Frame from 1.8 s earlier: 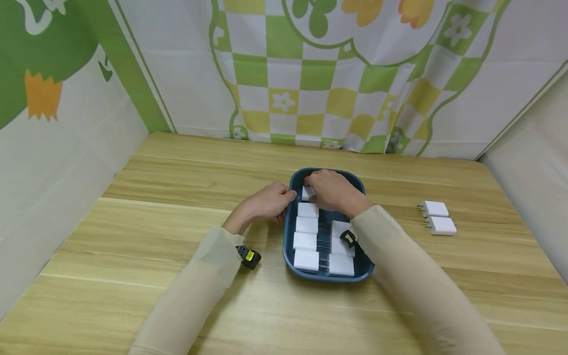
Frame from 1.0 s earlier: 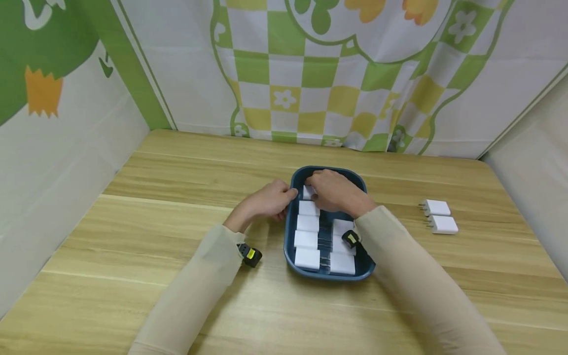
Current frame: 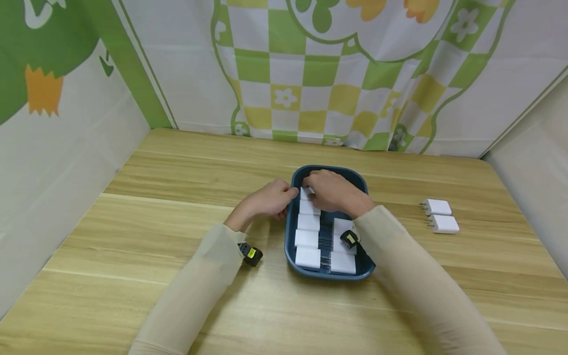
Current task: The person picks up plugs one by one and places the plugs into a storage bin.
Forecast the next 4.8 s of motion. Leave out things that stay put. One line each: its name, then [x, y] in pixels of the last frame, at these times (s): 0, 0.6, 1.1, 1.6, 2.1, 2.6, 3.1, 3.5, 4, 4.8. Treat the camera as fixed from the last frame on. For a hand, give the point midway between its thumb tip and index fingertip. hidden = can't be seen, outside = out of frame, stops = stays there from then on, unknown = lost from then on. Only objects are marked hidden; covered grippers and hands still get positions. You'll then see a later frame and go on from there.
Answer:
right hand: [299, 193] [301, 186] [306, 184] [312, 187] [325, 187] [339, 187] [359, 188] [376, 190] [392, 198] [410, 210]

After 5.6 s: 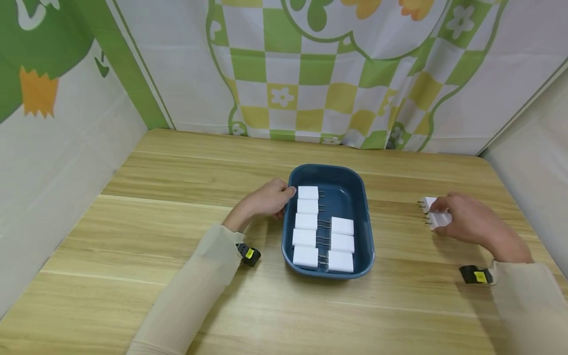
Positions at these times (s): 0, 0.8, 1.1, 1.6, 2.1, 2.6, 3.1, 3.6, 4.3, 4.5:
white plug: [442, 220] [441, 220] [441, 220] [441, 219] [438, 216] [430, 210] [416, 203] [403, 200] [381, 195] [374, 194]
right hand: [422, 220] [422, 220] [421, 220] [421, 220] [417, 216] [409, 210] [395, 203] [383, 200] [362, 195] [356, 194]

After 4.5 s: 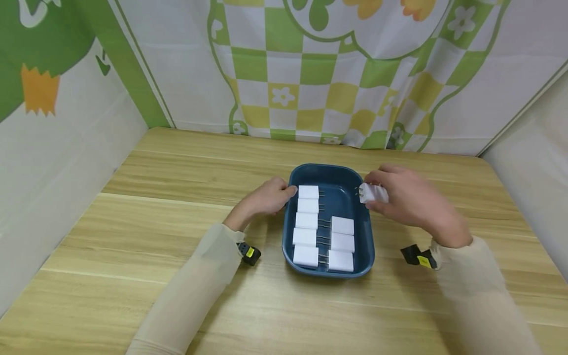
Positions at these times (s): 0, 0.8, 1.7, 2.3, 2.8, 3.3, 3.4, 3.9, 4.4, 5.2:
white plug: [375, 193] [360, 195] [346, 195] [341, 201] [340, 203] stops
right hand: [357, 194] [343, 196] [330, 197] [327, 201] [326, 203] stops

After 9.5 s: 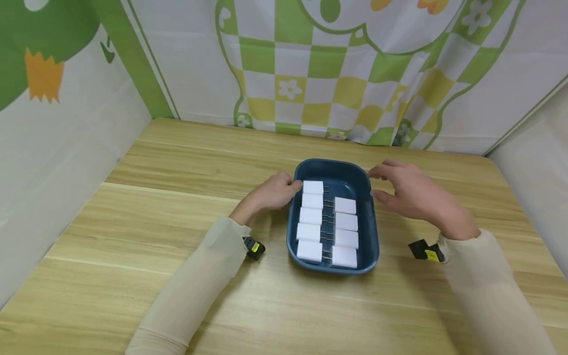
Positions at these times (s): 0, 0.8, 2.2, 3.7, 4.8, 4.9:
right hand: [360, 185] [382, 189] [414, 196] [419, 201] [419, 205] [420, 206]

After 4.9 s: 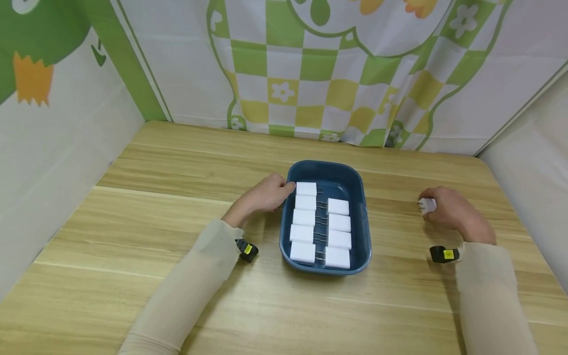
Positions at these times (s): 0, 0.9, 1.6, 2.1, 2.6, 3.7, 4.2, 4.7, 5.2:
white plug: [429, 205] [430, 204] [427, 196] [422, 194] [413, 193] [399, 192] [393, 194] [388, 195] [384, 195]
right hand: [412, 206] [413, 205] [408, 196] [402, 193] [393, 193] [380, 191] [374, 192] [369, 194] [365, 195]

